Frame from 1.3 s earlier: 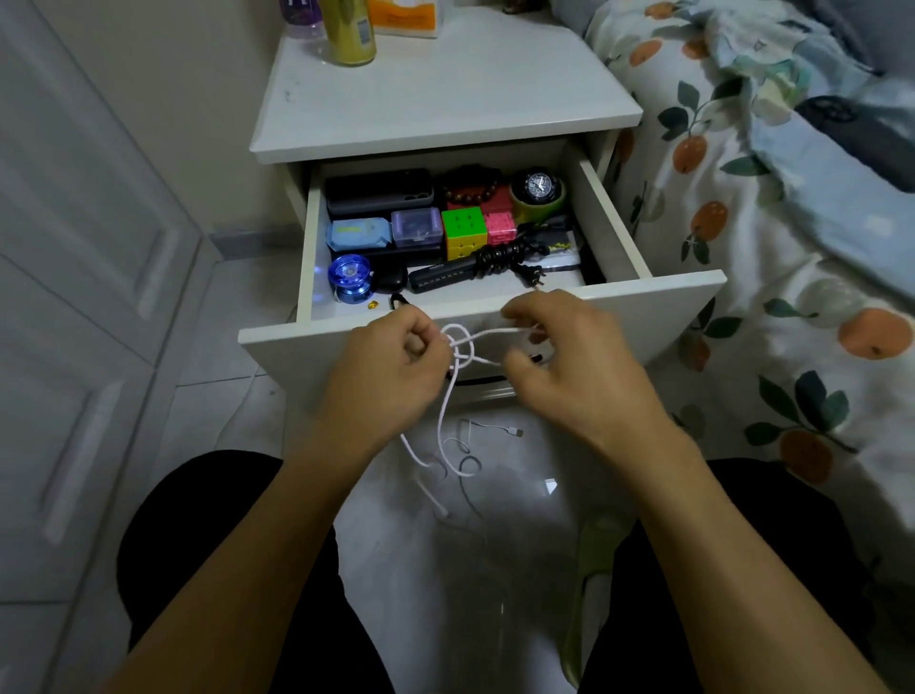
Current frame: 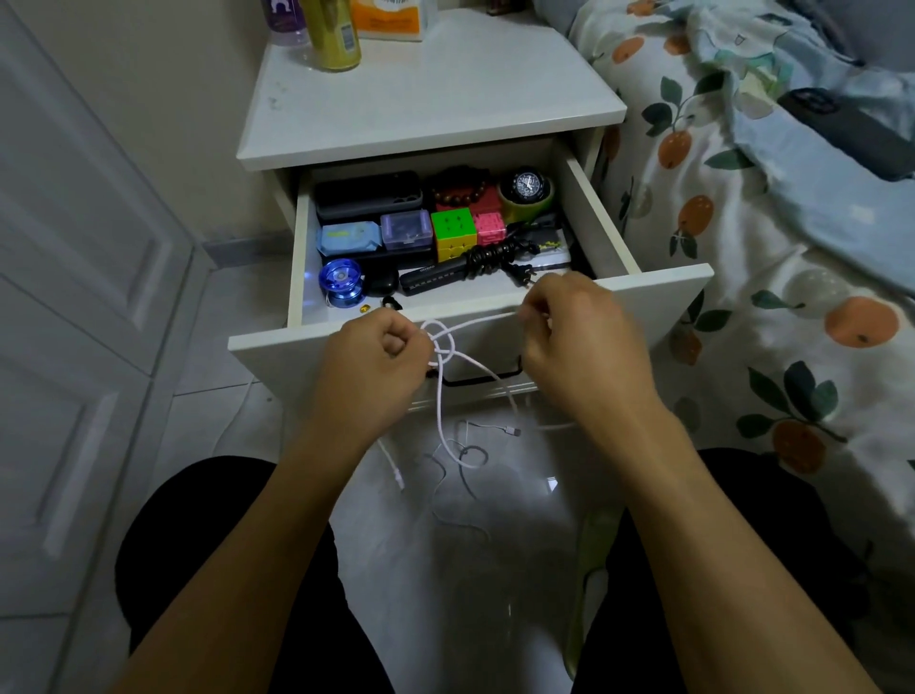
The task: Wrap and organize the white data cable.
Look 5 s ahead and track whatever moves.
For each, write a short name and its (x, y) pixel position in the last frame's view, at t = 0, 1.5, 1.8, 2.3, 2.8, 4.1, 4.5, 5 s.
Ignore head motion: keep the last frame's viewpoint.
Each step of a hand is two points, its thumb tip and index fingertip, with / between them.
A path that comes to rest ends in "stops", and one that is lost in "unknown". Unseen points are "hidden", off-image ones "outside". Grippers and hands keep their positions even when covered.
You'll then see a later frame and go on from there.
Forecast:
white data cable: (443, 352) (458, 343) (446, 350) (437, 349) (426, 373) (433, 357) (442, 381) (417, 376)
left hand: (417, 332)/(422, 346) (445, 334)/(443, 336) (430, 340)/(434, 348) (421, 331)/(423, 335) (417, 351)/(422, 355) (404, 342)/(402, 352) (402, 370)/(407, 397) (385, 424)/(369, 391)
right hand: (524, 307)/(525, 309) (484, 323)/(488, 342) (467, 336)/(470, 349) (468, 337)/(479, 357) (452, 367)/(450, 370) (454, 358)/(447, 366) (489, 360)/(503, 372) (469, 382)/(494, 384)

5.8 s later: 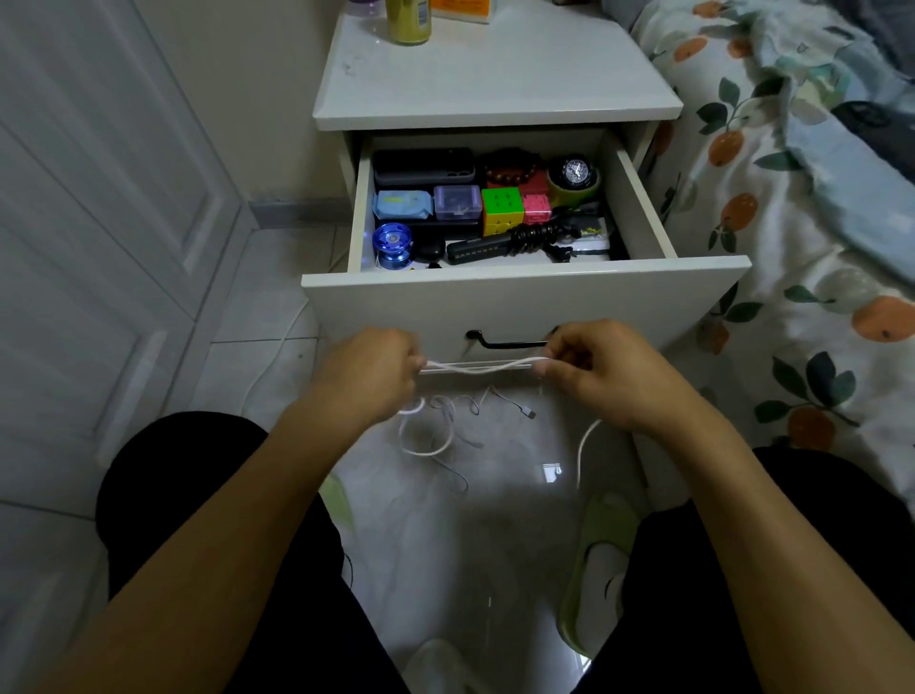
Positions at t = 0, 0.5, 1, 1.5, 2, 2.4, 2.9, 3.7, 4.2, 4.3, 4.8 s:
white data cable: (476, 368) (492, 368) (514, 370) (518, 367) (460, 365) (449, 398) (482, 395) (515, 358) (508, 358) (512, 353) (516, 334)
left hand: (421, 365)/(418, 368) (466, 379)/(465, 374) (514, 388)/(519, 384) (525, 344)/(519, 375) (456, 264)/(456, 282) (435, 298)/(431, 318) (465, 346)/(477, 372) (514, 295)/(497, 332) (510, 299)/(495, 338) (501, 287)/(505, 319) (503, 277)/(509, 308)
right hand: (528, 361)/(538, 372) (536, 358)/(547, 378) (532, 365)/(540, 379) (525, 351)/(526, 373) (488, 391)/(467, 399) (525, 376)/(539, 369) (521, 350)/(491, 356) (526, 310)/(525, 310) (514, 285)/(509, 307) (523, 277)/(519, 295) (557, 250)/(550, 269)

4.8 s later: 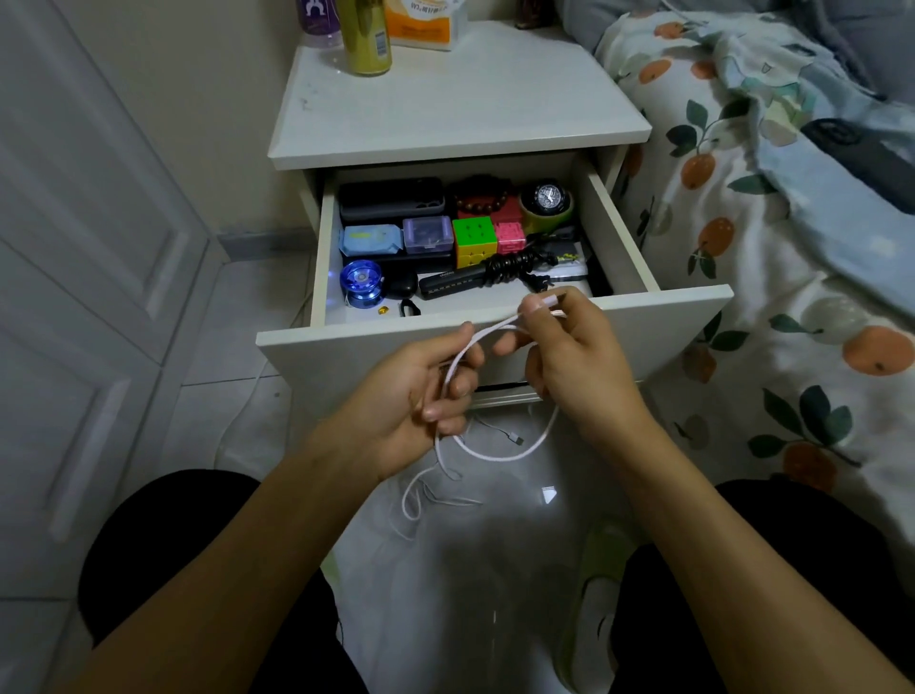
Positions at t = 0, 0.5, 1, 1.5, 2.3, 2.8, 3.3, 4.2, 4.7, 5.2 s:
white data cable: (490, 389) (489, 401) (465, 356) (418, 351) (495, 427) (480, 463) (502, 463) (504, 432) (513, 442) (458, 378)
left hand: (473, 328)/(481, 363) (481, 337)/(490, 371) (424, 302)/(412, 334) (368, 288)/(372, 328) (460, 345)/(461, 387) (499, 372)/(478, 428) (494, 353)/(491, 414) (486, 359)/(478, 405) (497, 370)/(468, 418) (398, 317)/(395, 370)
right hand: (529, 295)/(523, 316) (516, 328)/(515, 334) (524, 337)/(491, 351) (497, 418)/(508, 430) (579, 392)/(559, 388) (528, 406)/(496, 393) (529, 388)/(502, 403) (550, 390)/(523, 422) (540, 394)/(529, 428) (448, 497)/(431, 451)

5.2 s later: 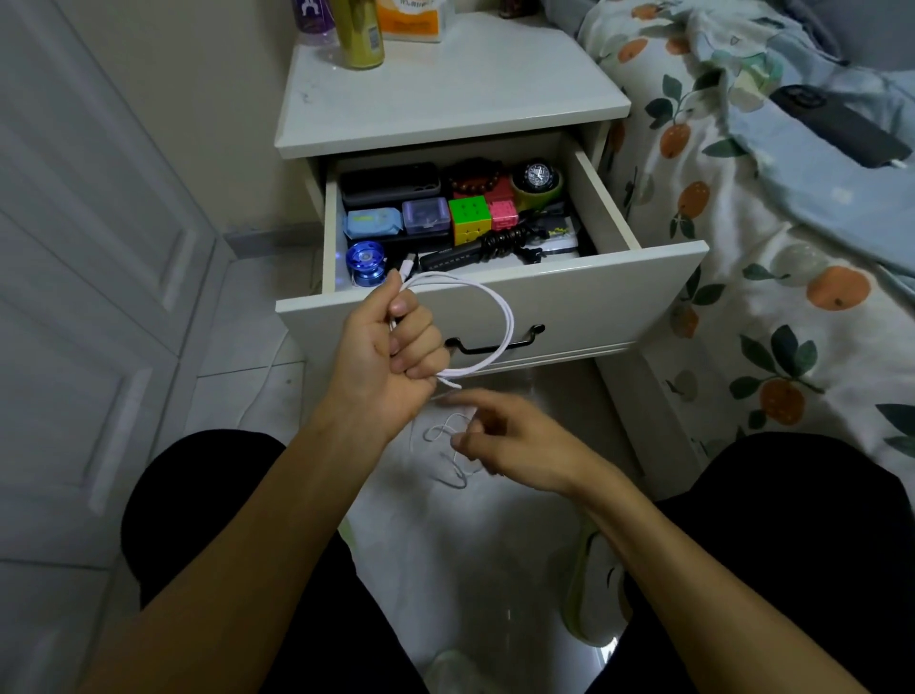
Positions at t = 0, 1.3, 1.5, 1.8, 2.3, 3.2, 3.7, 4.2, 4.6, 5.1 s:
white data cable: (457, 326) (467, 397) (489, 414) (491, 417) (506, 416) (438, 338) (456, 360) (502, 378) (505, 398) (523, 394)
left hand: (402, 276)/(402, 318) (451, 328)/(440, 367) (476, 344)/(464, 387) (482, 339)/(473, 394) (494, 341)/(498, 372) (385, 295)/(402, 320) (427, 322)/(438, 336) (467, 329)/(490, 346) (480, 340)/(491, 376) (501, 340)/(504, 398)
right hand: (454, 440)/(437, 402) (548, 358)/(517, 364) (527, 356)/(494, 355) (515, 361)/(485, 395) (519, 362)/(522, 401) (470, 422)/(473, 439) (541, 372)/(528, 364) (555, 346)/(539, 327) (531, 353)/(509, 356) (539, 342)/(528, 349)

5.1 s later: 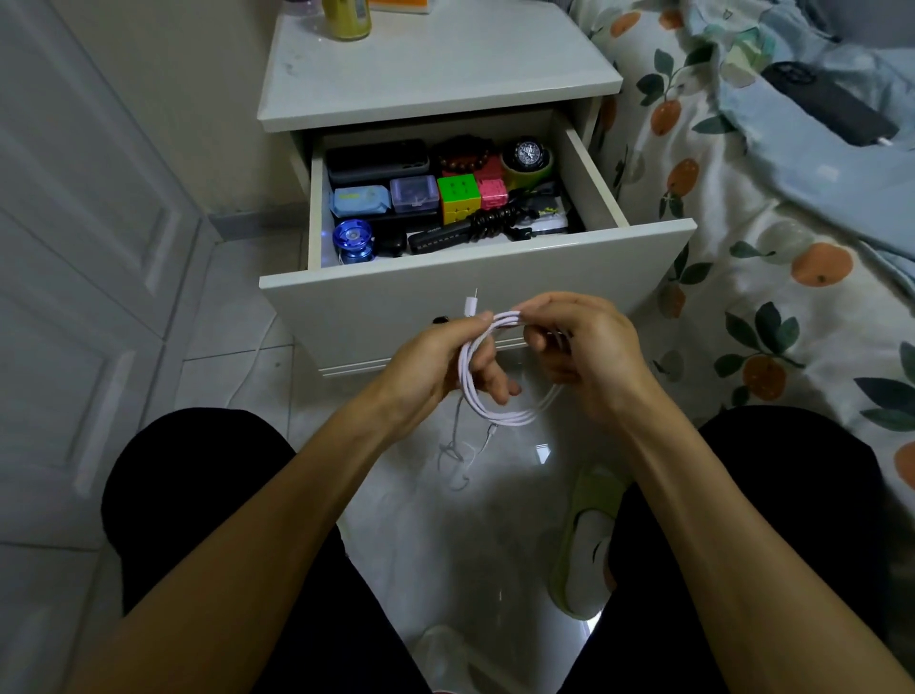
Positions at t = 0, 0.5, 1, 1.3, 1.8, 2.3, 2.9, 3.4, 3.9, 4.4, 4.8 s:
white data cable: (509, 368) (441, 297) (373, 293) (388, 310) (440, 360) (461, 368) (461, 351) (474, 341) (467, 345) (457, 383) (465, 396)
left hand: (488, 314)/(490, 371) (397, 253)/(407, 282) (325, 247)/(334, 273) (345, 260)/(347, 285) (418, 296)/(409, 325) (428, 294)/(426, 341) (398, 275)/(442, 300) (453, 298)/(453, 319) (438, 285)/(444, 305) (450, 306)/(450, 332) (467, 319)/(462, 344)
right hand: (526, 316)/(515, 323) (497, 284)/(454, 309) (452, 359)/(466, 381) (486, 329)/(480, 344) (487, 330)/(464, 330) (482, 312)/(450, 338) (493, 298)/(487, 321) (510, 293)/(498, 313) (496, 296)/(502, 328) (484, 299)/(470, 326) (486, 290)/(475, 304)

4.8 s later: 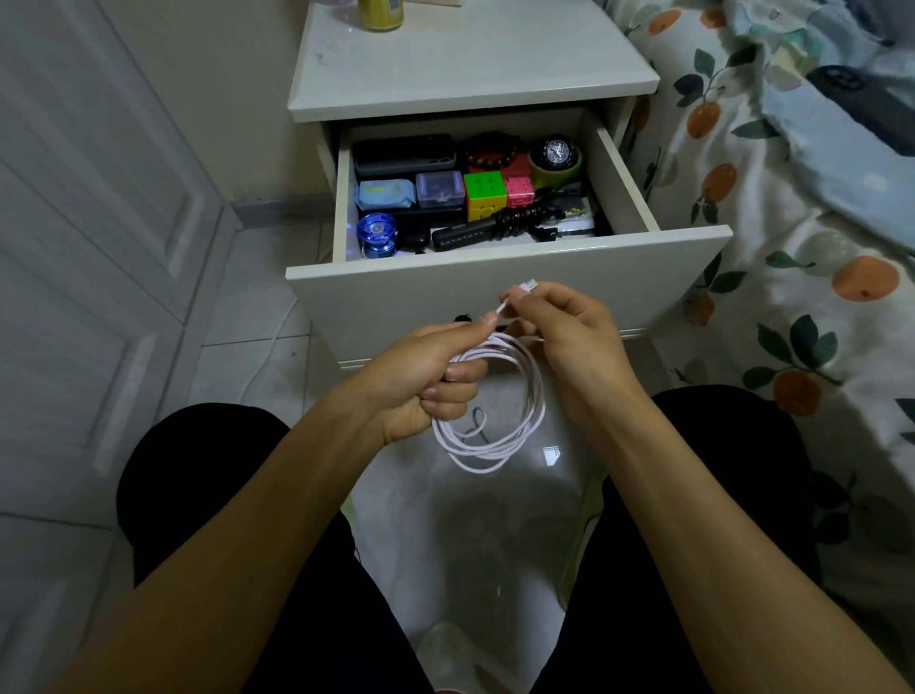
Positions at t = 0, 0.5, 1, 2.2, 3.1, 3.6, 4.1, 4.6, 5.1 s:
white data cable: (489, 398) (479, 370) (493, 373) (492, 388) (421, 304) (450, 365) (496, 402) (492, 415) (504, 414)
left hand: (495, 321)/(488, 346) (465, 298)/(465, 327) (468, 320)/(481, 336) (482, 331)/(473, 374) (374, 246)/(383, 295) (426, 300)/(416, 343) (484, 333)/(459, 379) (501, 341)/(473, 388) (509, 351)/(489, 377)
right hand: (515, 292)/(503, 305) (520, 297)/(505, 330) (527, 308)/(526, 345) (499, 317)/(517, 357) (484, 374)/(495, 409) (531, 369)/(526, 385) (556, 351)/(544, 339) (513, 378)/(496, 351) (524, 363)/(496, 353)

